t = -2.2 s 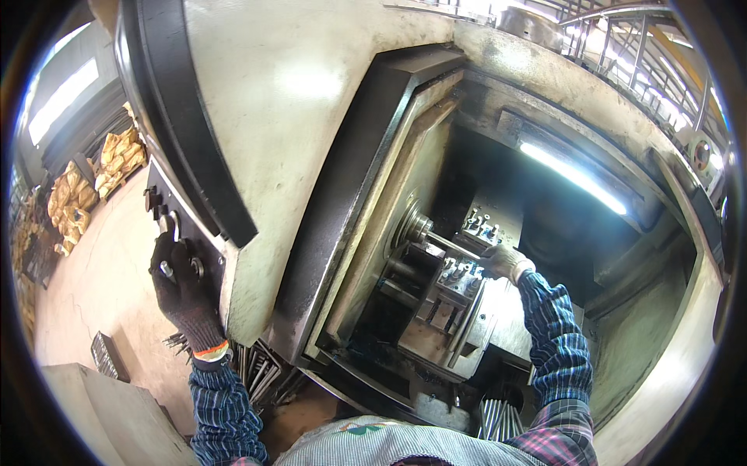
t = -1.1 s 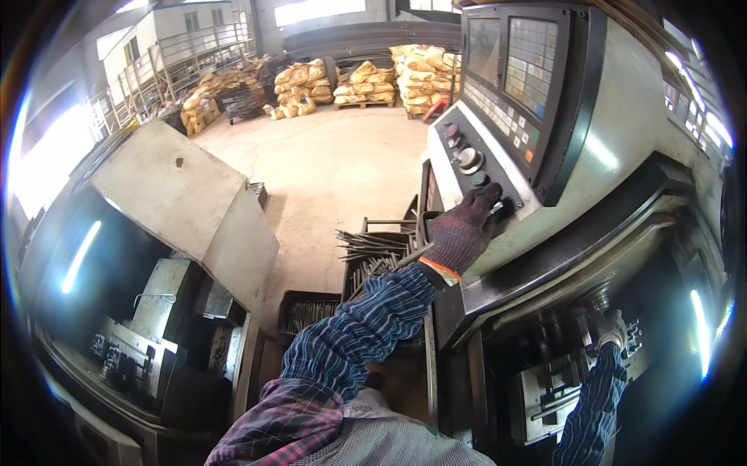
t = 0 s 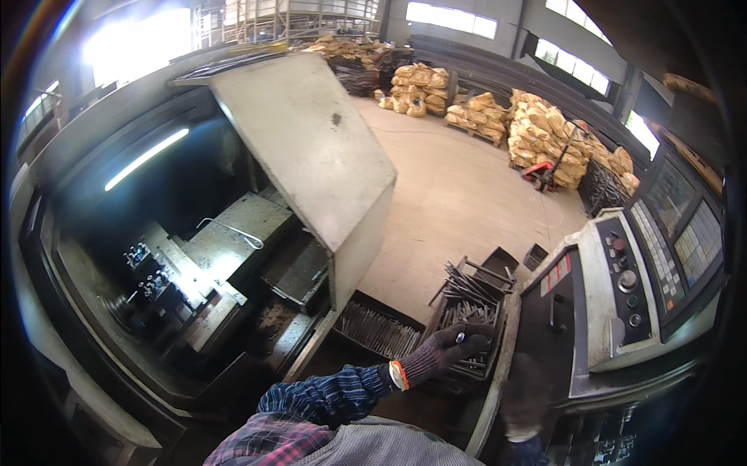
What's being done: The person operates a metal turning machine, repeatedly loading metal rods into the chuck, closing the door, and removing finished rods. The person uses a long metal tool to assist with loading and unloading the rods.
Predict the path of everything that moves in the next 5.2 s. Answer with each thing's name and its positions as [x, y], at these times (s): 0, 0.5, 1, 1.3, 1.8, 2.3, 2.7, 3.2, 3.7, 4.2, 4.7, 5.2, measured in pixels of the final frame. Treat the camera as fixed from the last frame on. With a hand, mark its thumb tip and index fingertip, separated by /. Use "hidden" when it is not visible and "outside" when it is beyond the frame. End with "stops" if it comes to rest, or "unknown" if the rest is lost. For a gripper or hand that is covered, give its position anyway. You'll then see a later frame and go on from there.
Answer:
steel rod with machined end: [458, 340] [322, 301] [299, 115] [317, 137] [350, 257] [291, 278] [206, 265] [146, 284] [151, 293] [139, 305] stops
steel rod with machined ends: [132, 296] [132, 296] [132, 296] [132, 296] [134, 316] [146, 245] [112, 358] hidden hidden hidden hidden outside
left hand: [478, 343]/[490, 329] [306, 312]/[306, 276] [184, 257]/[184, 254] [146, 257]/[135, 256] [151, 316]/[147, 316] [174, 222]/[166, 213] [107, 331]/[107, 325] unknown
right hand: [505, 381]/[523, 361] [341, 301]/[333, 301] [290, 116]/[268, 135] [314, 145]/[293, 163] [335, 283]/[327, 290] [287, 291]/[286, 293] [215, 270]/[213, 265] [152, 279]/[155, 275] [151, 293]/[153, 292] [142, 310]/[151, 303] [153, 316]/[144, 303] [137, 294]/[143, 288]

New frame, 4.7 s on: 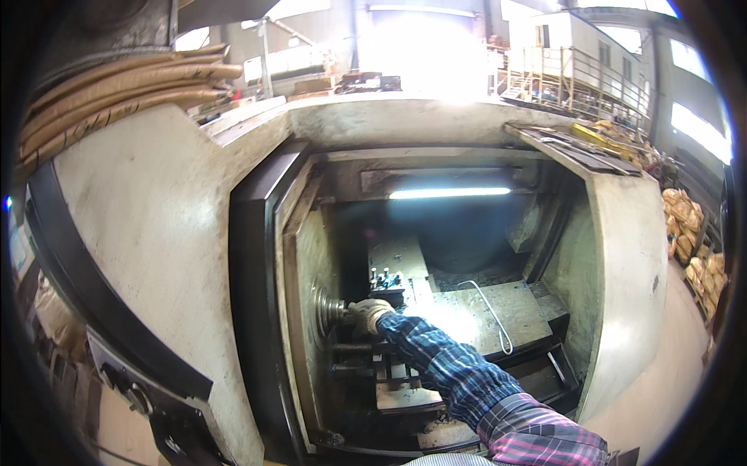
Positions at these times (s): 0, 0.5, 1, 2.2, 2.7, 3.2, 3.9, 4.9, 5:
steel rod with machined ends: [177, 450] [226, 460] [290, 463] outside outside hidden hidden hidden hidden
left hand: [177, 428]/[159, 419] [194, 432]/[178, 422] [314, 462]/[321, 446] outside outside outside outside unknown
right hand: [357, 335]/[356, 314] [356, 303]/[365, 300] [361, 345]/[364, 311] outside outside unknown

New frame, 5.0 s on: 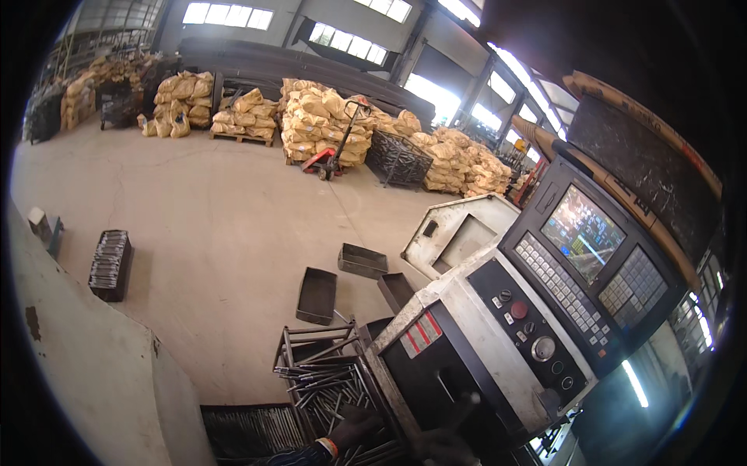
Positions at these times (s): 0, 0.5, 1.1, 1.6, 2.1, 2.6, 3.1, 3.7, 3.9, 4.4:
plain steel rod: [458, 422] [495, 452] outside outside outside outside outside outside outside outside
left hand: [378, 422]/[380, 423] [396, 450]/[407, 436] [439, 462]/[439, 456] outside outside [566, 454]/[561, 456] [553, 462]/[552, 454] [535, 454]/[523, 447] [521, 452]/[509, 448] [511, 459]/[503, 451]
right hand: [427, 443]/[418, 437] outside/[448, 457] outside outside outside outside outside outside outside outside

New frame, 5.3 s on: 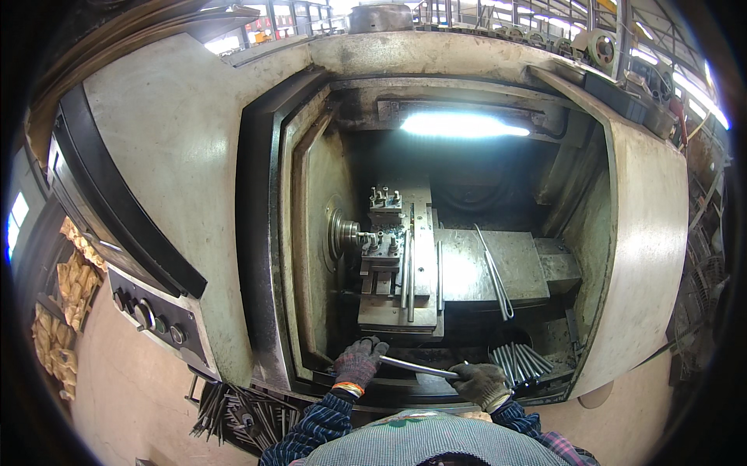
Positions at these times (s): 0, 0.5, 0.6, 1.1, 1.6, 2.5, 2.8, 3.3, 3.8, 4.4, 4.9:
steel rod: [364, 235] [364, 235] [364, 235] [364, 235] [364, 235] [364, 235] [364, 235] [358, 233] [381, 237] [290, 325] [201, 434]
plain steel rod: [418, 368] [417, 369] [417, 369] [417, 369] [418, 369] [423, 364] [449, 356] [473, 368] [476, 365] [424, 248] [387, 236]
left hand: [380, 352]/[381, 344] [383, 350]/[381, 342] [382, 351]/[382, 343] [385, 347]/[375, 342] [386, 348]/[377, 344] [385, 339]/[375, 333] [403, 268]/[390, 258] [359, 229]/[341, 217] [417, 239]/[421, 236] [320, 317]/[312, 285] [163, 398]/[156, 386]
right hand: [452, 378]/[451, 371] [451, 378]/[450, 372] [451, 379]/[450, 373] [450, 379]/[448, 372] [450, 381]/[449, 373] [452, 378]/[455, 373] [467, 376]/[468, 368] [484, 390]/[484, 384] [488, 388]/[487, 381] [441, 268]/[447, 269] [403, 241]/[414, 237]

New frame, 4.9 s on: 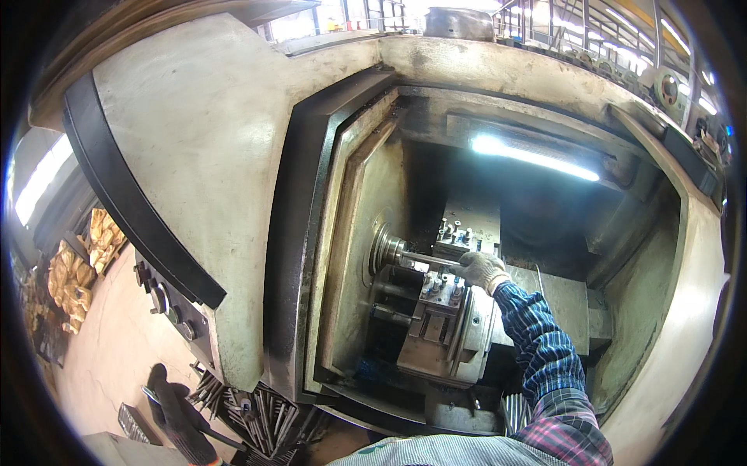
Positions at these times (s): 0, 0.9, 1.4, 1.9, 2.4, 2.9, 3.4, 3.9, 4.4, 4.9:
steel rod: [193, 419] [171, 343] [210, 324] [211, 323] [264, 447] outside hidden hidden hidden hidden
plain steel rod: [434, 261] [405, 249] [414, 247] [409, 247] [409, 248] hidden hidden hidden hidden hidden
left hand: [161, 384]/[157, 368] [166, 319]/[159, 306] [205, 326]/[188, 311] [211, 327]/[195, 313] [268, 450]/[255, 436] outside unknown
right hand: [450, 270]/[462, 267] [390, 265]/[407, 253] [396, 269]/[411, 244] [396, 256]/[415, 232] [394, 265]/[406, 229] outside/[257, 444] unknown

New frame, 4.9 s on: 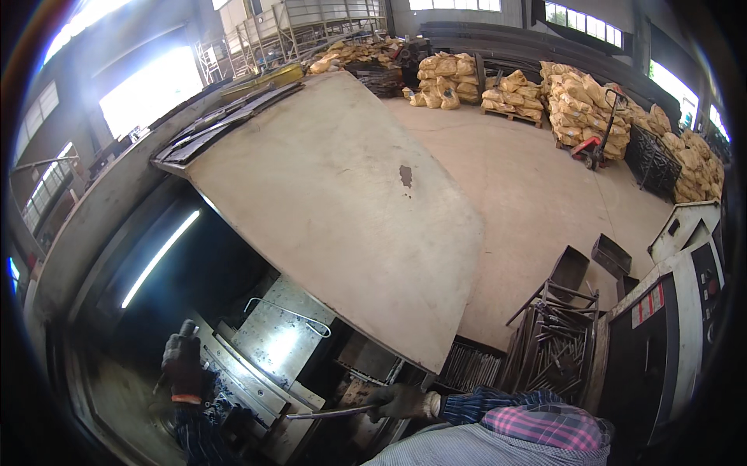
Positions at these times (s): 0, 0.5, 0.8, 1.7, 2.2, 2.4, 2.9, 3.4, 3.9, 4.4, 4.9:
steel rod with machined end: [175, 355] hidden hidden hidden hidden hidden hidden hidden outside [422, 460] [535, 373]
steel rod: [341, 411] [242, 392] [199, 401] [213, 394] [195, 419] [195, 418] [192, 420] [189, 421] hidden hidden hidden
right hand: [372, 414]/[365, 412] [268, 394]/[266, 389] [211, 390]/[215, 379] [229, 384]/[230, 373] [208, 433]/[198, 415] [211, 427]/[195, 411] [193, 428]/[179, 400] [189, 423]/[173, 396] outside/[264, 449] [408, 461]/[398, 447] [513, 394]/[498, 392]

